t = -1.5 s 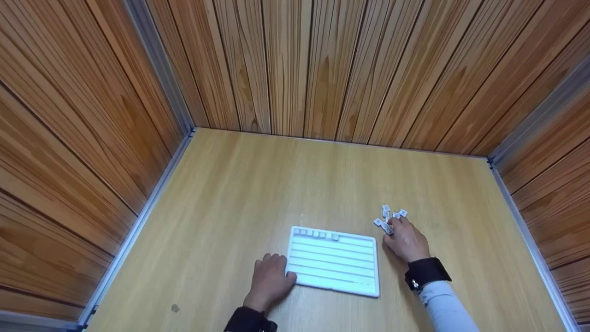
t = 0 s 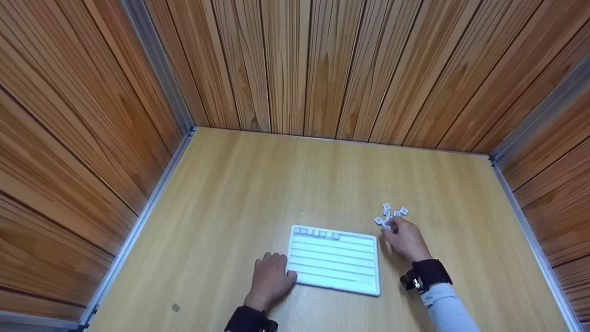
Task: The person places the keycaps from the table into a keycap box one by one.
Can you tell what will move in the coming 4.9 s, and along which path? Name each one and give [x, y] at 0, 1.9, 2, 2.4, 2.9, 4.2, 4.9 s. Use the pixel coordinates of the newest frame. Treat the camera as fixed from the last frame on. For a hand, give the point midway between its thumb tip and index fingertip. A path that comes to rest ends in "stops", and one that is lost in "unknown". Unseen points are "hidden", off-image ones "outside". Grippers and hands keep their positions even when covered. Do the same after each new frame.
small white keycap: [388, 228] hidden [343, 236] stops

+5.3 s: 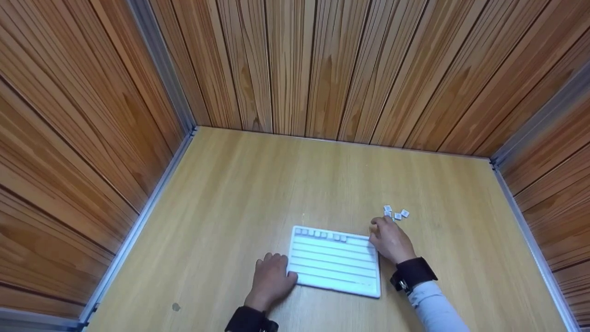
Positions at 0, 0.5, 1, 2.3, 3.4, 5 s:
small white keycap: [386, 226] [386, 226] [387, 227] [385, 227] [374, 230] [350, 239]
right hand: [375, 230] [387, 230] [390, 229] [388, 227] [373, 231] [353, 241]

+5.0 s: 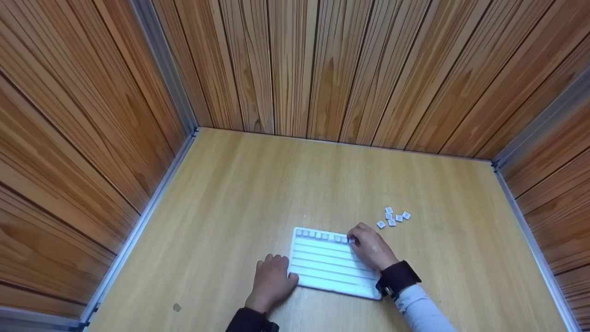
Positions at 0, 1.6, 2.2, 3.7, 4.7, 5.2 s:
small white keycap: [381, 224] hidden [380, 224] [375, 228] [361, 238] [358, 242]
right hand: [354, 243] [373, 231] [381, 227] [377, 229] [364, 239] [361, 244]

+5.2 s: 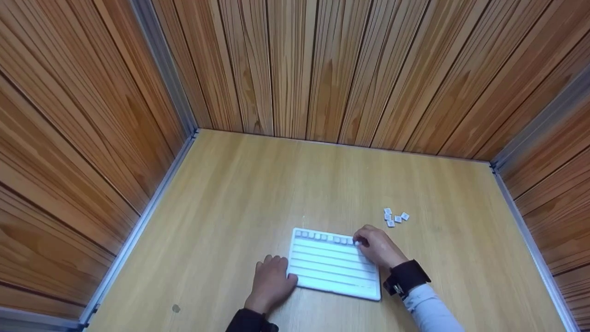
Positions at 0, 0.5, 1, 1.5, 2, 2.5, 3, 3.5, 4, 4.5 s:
small white keycap: [391, 223] [391, 223] [391, 223] [391, 223] [391, 223] [390, 223] [391, 224] [390, 223] [385, 225] [379, 227]
right hand: [360, 245] [359, 245] [360, 244] [366, 235] [384, 227] [392, 226] [392, 225] [392, 226] [389, 227] [381, 227]

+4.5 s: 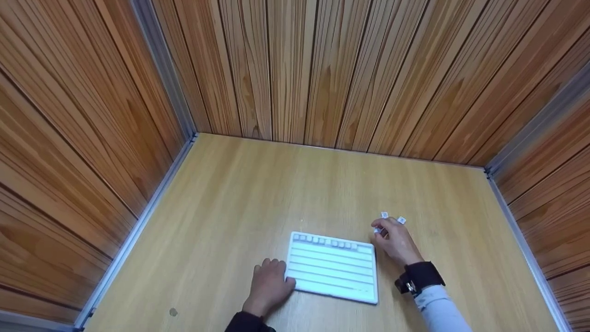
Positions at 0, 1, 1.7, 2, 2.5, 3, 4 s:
small white keycap: [376, 231] [361, 246] stops
right hand: [378, 231] [364, 248] [363, 250] [363, 249] [367, 249] [374, 239] [394, 225]

